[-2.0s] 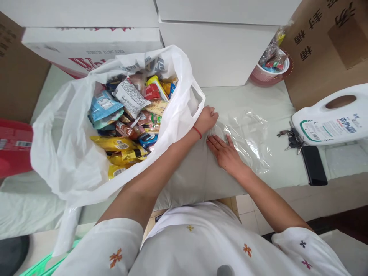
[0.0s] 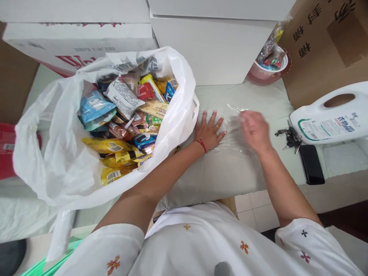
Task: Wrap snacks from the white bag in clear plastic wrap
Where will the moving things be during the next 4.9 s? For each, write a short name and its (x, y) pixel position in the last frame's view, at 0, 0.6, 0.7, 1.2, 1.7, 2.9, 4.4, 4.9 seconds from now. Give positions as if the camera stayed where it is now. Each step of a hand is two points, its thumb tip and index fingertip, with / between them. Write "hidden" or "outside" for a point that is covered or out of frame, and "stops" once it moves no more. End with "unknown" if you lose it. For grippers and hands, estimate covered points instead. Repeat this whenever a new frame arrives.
left hand: (225, 132)/(223, 118) (221, 138)/(216, 123) (221, 137)/(216, 123) (220, 137)/(216, 123) (220, 137)/(217, 123) (219, 137)/(216, 123) (221, 140)/(215, 123) (221, 140)/(215, 123)
right hand: (248, 120)/(243, 112) (240, 113)/(241, 110) (240, 112)/(241, 112) (241, 104)/(244, 107) (234, 106)/(239, 103) (246, 121)/(251, 122) (246, 118)/(250, 119) (258, 110)/(262, 112)

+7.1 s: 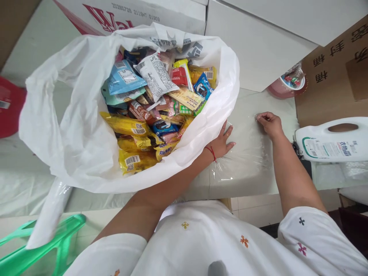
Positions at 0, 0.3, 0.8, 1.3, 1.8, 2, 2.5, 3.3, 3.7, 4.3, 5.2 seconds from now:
clear plastic wrap sheet: (243, 148) (243, 147) (243, 148) (244, 152) (242, 153) (241, 153) (229, 165) (236, 156) (239, 153) (238, 154) (236, 153)
bunch of beige, yellow-green and red snack packets: (186, 97) (186, 97) (186, 97) (186, 97) (202, 88) (200, 59) (184, 73) (280, 77) (264, 141) (238, 126) (240, 132)

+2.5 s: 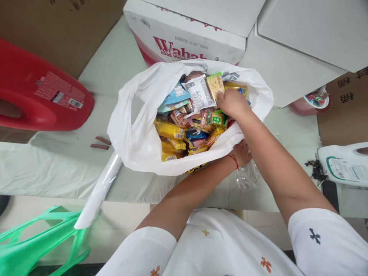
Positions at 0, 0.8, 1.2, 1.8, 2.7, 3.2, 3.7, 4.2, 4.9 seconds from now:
clear plastic wrap sheet: (248, 175) (256, 167) (260, 165) (258, 165) (256, 164) (258, 159) (263, 156) (269, 146) (269, 142)
bunch of beige, yellow-green and red snack packets: (216, 87) (320, 101) (288, 155) (260, 138) (262, 144) (253, 148) (256, 152) (258, 157) (270, 149)
left hand: (254, 151)/(253, 139) (254, 153)/(252, 138) (254, 149)/(252, 138) (256, 149)/(250, 136) (250, 146)/(246, 134) (254, 142)/(251, 129) (255, 144)/(256, 133) (254, 149)/(258, 152) (264, 148)/(257, 150)
right hand: (213, 90)/(218, 95) (319, 108)/(314, 96) (291, 153)/(284, 148) (262, 137)/(260, 131) (270, 141)/(263, 140) (260, 144)/(255, 140) (239, 182)/(236, 177) (269, 177)/(266, 176) (290, 152)/(290, 155)

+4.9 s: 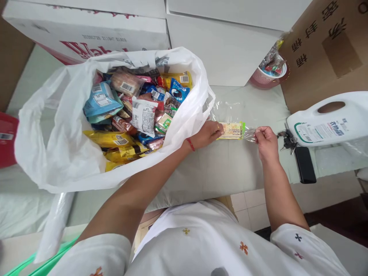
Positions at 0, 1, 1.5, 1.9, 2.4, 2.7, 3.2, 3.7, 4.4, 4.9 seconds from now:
clear plastic wrap sheet: (231, 125) (230, 117) (226, 119) (225, 118) (228, 115) (228, 115) (233, 122) (234, 122) (233, 127) (230, 129)
bunch of beige, yellow-green and red snack packets: (231, 131) (223, 128) (222, 128) (221, 128) (228, 125) (235, 127) (236, 127) (234, 127) (227, 128) (224, 130)
left hand: (224, 132)/(220, 136) (223, 130)/(217, 127) unknown
right hand: (254, 129)/(256, 132) (230, 126)/(223, 120) (230, 127)/(223, 121) (228, 128)/(222, 121) (230, 126)/(223, 124) (243, 122)/(237, 117) (241, 124)/(244, 127) (232, 109)/(229, 107) (236, 136)/(228, 138) (236, 136)/(228, 138)

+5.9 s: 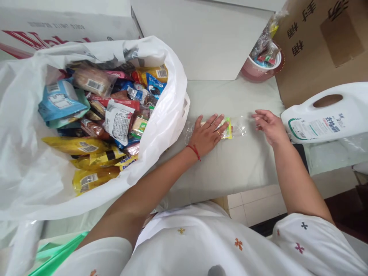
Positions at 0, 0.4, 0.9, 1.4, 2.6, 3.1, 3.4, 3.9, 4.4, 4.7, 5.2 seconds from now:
clear plastic wrap sheet: (229, 128) (230, 128) (230, 128) (230, 129) (230, 129) (219, 124) (221, 124) (215, 133) (213, 139) (216, 136) (217, 138)
bunch of beige, yellow-green and red snack packets: (224, 128) (225, 128) (225, 129) (225, 129) (225, 129) (219, 123) (220, 121) (217, 130) stops
left hand: (222, 134)/(231, 126) (222, 135)/(229, 125) (221, 135)/(229, 125) (221, 135)/(228, 125) (220, 134)/(229, 126) (215, 133)/(222, 121) (219, 123)/(227, 119) (213, 128)/(223, 120) (214, 136)/(212, 123) (218, 136)/(214, 123) (218, 135)/(213, 122)
right hand: (255, 118)/(254, 112) (253, 116)/(258, 118) (241, 120)/(240, 115) (249, 121)/(252, 110) (239, 122)/(241, 124) (216, 129)/(217, 117) (210, 134)/(211, 122) (220, 136)/(222, 121) (213, 164)/(216, 148) (220, 161)/(213, 159) (205, 158)/(214, 150)

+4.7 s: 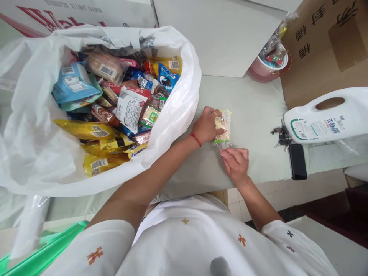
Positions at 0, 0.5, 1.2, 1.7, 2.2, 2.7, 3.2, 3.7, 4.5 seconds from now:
clear plastic wrap sheet: (221, 131) (222, 133) (223, 134) (225, 135) (222, 132) (224, 124) (222, 123) (225, 121) (291, 81)
bunch of beige, yellow-green and red snack packets: (221, 127) (222, 125) (223, 126) (223, 125) (222, 126) (222, 122) (221, 123) (224, 120) (289, 81)
left hand: (223, 131)/(220, 119) (223, 130)/(218, 117) (224, 130)/(219, 117) (221, 137)/(232, 139) (206, 153)/(227, 146) (222, 137)/(225, 124) (220, 128)/(207, 111) (218, 122)/(214, 126) (197, 164)/(192, 174)
right hand: (225, 155)/(218, 152) (209, 151)/(218, 145) (216, 154)/(219, 150) (246, 157)/(244, 146) (227, 152)/(222, 152) (225, 133)/(226, 134) (222, 131)/(227, 131) (226, 124)/(228, 117) (295, 78)/(293, 87)

